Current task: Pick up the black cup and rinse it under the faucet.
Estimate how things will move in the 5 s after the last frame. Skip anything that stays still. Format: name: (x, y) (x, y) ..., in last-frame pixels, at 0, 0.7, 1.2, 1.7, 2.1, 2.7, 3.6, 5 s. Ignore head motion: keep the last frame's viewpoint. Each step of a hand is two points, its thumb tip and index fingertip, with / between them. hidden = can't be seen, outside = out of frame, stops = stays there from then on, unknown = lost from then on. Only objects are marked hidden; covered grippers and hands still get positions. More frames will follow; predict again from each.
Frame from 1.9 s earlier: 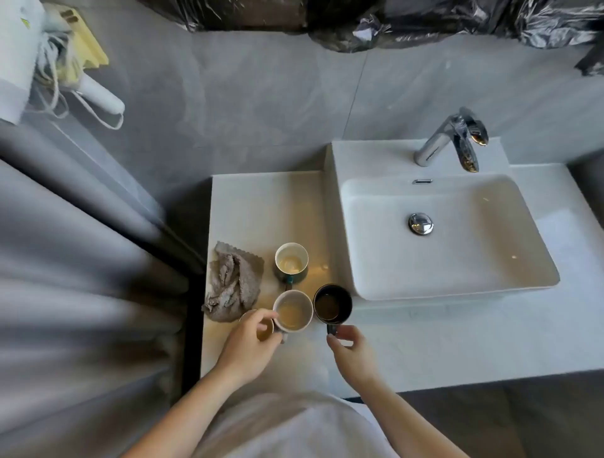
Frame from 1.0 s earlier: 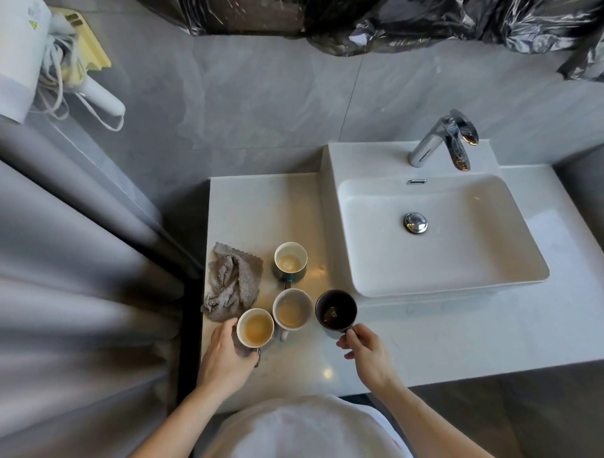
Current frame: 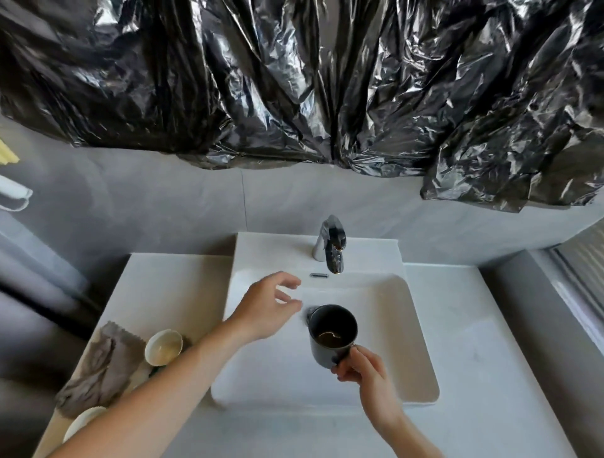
black cup: (332, 334) (352, 301) (340, 288) (337, 290) (338, 289) (338, 292) (332, 296) (329, 301)
left hand: (299, 302)/(301, 286) (336, 234)/(340, 249) (337, 234)/(341, 247) (335, 233)/(340, 247) (334, 233)/(340, 242) (335, 227)/(340, 238) (337, 229)/(340, 242) (297, 279)/(301, 288)
right hand: (351, 352)/(342, 375) (373, 309)/(365, 330) (361, 291)/(359, 310) (359, 293)/(359, 310) (361, 294)/(365, 307) (357, 296)/(364, 311) (351, 301)/(357, 316) (342, 314)/(346, 324)

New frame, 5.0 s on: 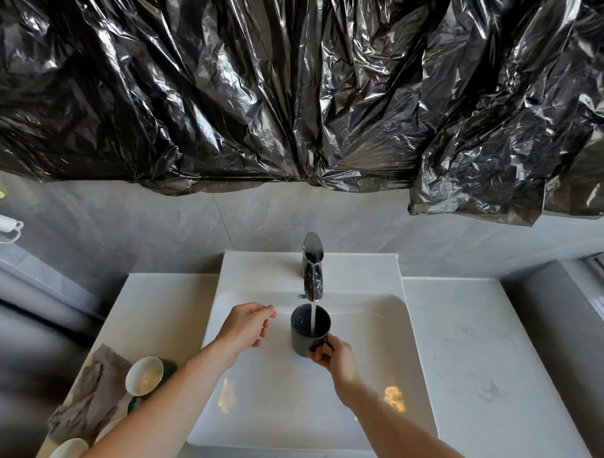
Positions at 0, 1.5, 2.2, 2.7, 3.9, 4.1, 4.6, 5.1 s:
black cup: (311, 329) (317, 329) (311, 327) (309, 328) (316, 322) (314, 329) (320, 333) (321, 337)
left hand: (271, 307)/(276, 317) (207, 378)/(198, 323) (209, 376)/(202, 322) (203, 377)/(204, 322) (206, 378)/(203, 323) (205, 377)/(204, 323) (207, 375)/(203, 323) (219, 374)/(203, 323)
right hand: (327, 343)/(326, 357) (333, 332)/(341, 351) (327, 329)/(337, 353) (316, 333)/(330, 350) (334, 323)/(339, 344) (335, 331)/(342, 348) (337, 349)/(350, 361) (336, 360)/(341, 353)

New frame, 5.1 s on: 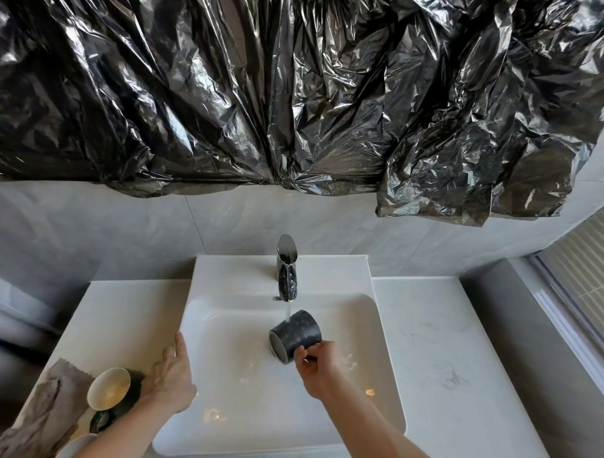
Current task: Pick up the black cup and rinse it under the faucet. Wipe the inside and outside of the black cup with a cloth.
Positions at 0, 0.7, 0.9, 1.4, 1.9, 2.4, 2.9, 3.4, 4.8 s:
black cup: (295, 336) (347, 330) (347, 328) (336, 332) (331, 336) (235, 412) (168, 407) (200, 419) (200, 440)
gray-brown cloth: (49, 411) (49, 411) (49, 411) (49, 411) (49, 411) (49, 411) (43, 403) outside outside
left hand: (192, 380)/(174, 329) (284, 306)/(294, 255) (285, 303)/(291, 252) (285, 303)/(293, 253) (281, 337)/(295, 284) outside/(188, 435) (49, 421)/(49, 436) outside (210, 454)/(223, 392)
right hand: (310, 359)/(315, 351) (345, 335)/(348, 352) (343, 346)/(349, 352) (354, 326)/(355, 355) (352, 338)/(355, 369) (268, 394)/(288, 428) (203, 396)/(209, 438) (228, 432)/outside outside

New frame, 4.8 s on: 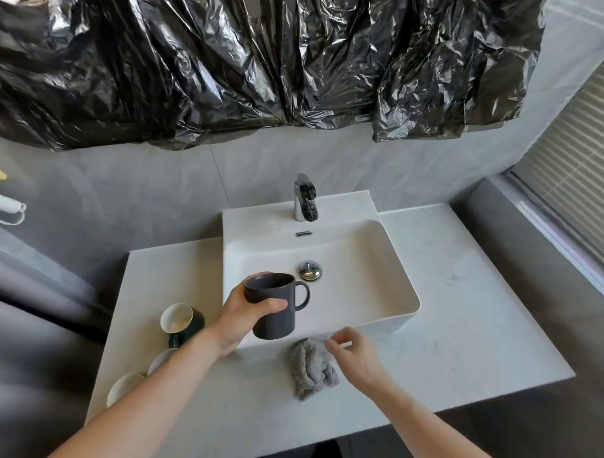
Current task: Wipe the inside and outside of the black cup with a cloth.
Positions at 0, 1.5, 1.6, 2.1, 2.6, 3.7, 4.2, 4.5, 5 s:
black cup: (273, 305) (291, 243) (299, 244) (313, 247) (310, 252) (304, 240) (288, 236) (288, 229) (292, 221)
gray-brown cloth: (312, 367) (306, 291) (316, 281) (343, 279) (348, 298) (336, 252) (320, 254) (316, 248) (323, 246)
left hand: (284, 304)/(280, 280) (307, 249)/(283, 224) (317, 256)/(291, 223) (330, 276)/(319, 218) (323, 283)/(313, 226) (326, 259)/(310, 220) (296, 214)/(304, 216) (294, 208)/(307, 221) (293, 203)/(304, 207)
right hand: (326, 338)/(331, 342) (317, 268)/(297, 256) (324, 259)/(305, 252) (322, 240)/(328, 257) (335, 269)/(331, 279) (348, 244)/(332, 216) (322, 244)/(319, 213) (316, 240)/(319, 206) (347, 221)/(347, 198)

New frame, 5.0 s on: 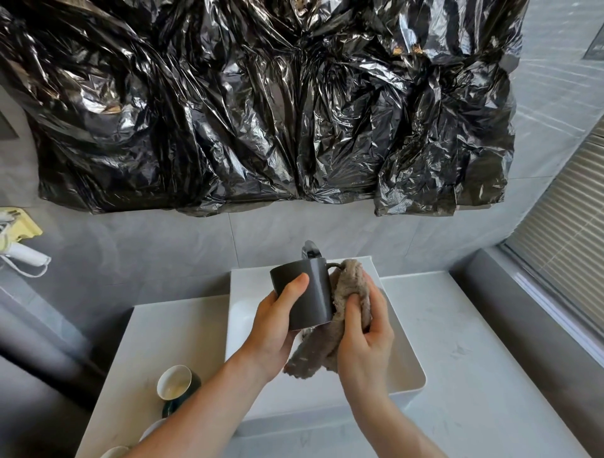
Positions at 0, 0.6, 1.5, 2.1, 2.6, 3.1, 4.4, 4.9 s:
black cup: (304, 293) (302, 296) (311, 293) (303, 293) (304, 291) (315, 298) (313, 307) (312, 314)
gray-brown cloth: (332, 319) (325, 284) (334, 309) (325, 308) (329, 309) (360, 309) (345, 366) (331, 266)
left hand: (306, 278)/(314, 279) (294, 267)/(319, 274) (293, 259)/(316, 267) (300, 264)/(314, 273) (311, 277)/(308, 269) (334, 332)/(295, 273) (327, 345)/(304, 277) (327, 342)/(305, 280)
right hand: (354, 296)/(354, 275) (325, 301)/(323, 266) (337, 294)/(332, 272) (319, 311)/(331, 274) (324, 317)/(336, 274) (354, 291)/(342, 276) (334, 317)/(336, 337) (350, 292)/(319, 257)

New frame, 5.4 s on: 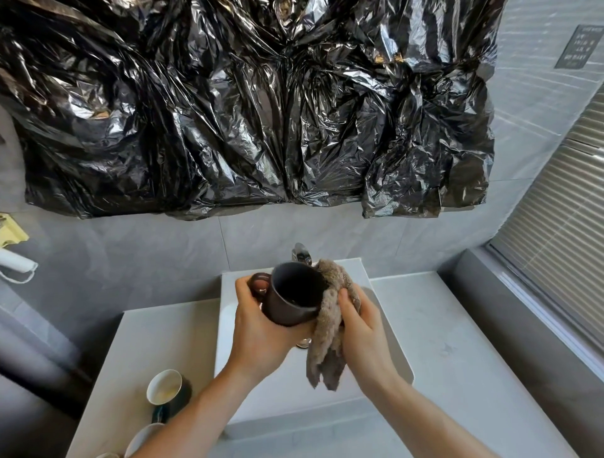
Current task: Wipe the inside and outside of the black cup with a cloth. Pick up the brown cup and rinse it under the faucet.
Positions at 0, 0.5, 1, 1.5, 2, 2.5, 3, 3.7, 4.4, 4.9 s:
black cup: (293, 295) (280, 281) (293, 288) (295, 304) (295, 399) (319, 437) (425, 437) (493, 390) (477, 393) hidden
gray-brown cloth: (329, 321) (308, 302) (315, 336) (314, 376) (346, 456) (342, 449) (338, 443) stops
left hand: (324, 324)/(273, 283) (293, 276)/(321, 283) (304, 278)/(299, 284) (311, 304)/(288, 298) (315, 439)/(269, 391) outside/(301, 426) outside/(403, 409) (422, 440)/(413, 425) outside outside
right hand: (341, 289)/(322, 280) (316, 310)/(306, 272) (322, 315)/(308, 321) (320, 347)/(304, 355) (362, 451)/outside (359, 428)/(348, 423) (451, 450)/(431, 423) (510, 409)/(497, 390) (331, 452)/(318, 435) (234, 439)/(228, 416)

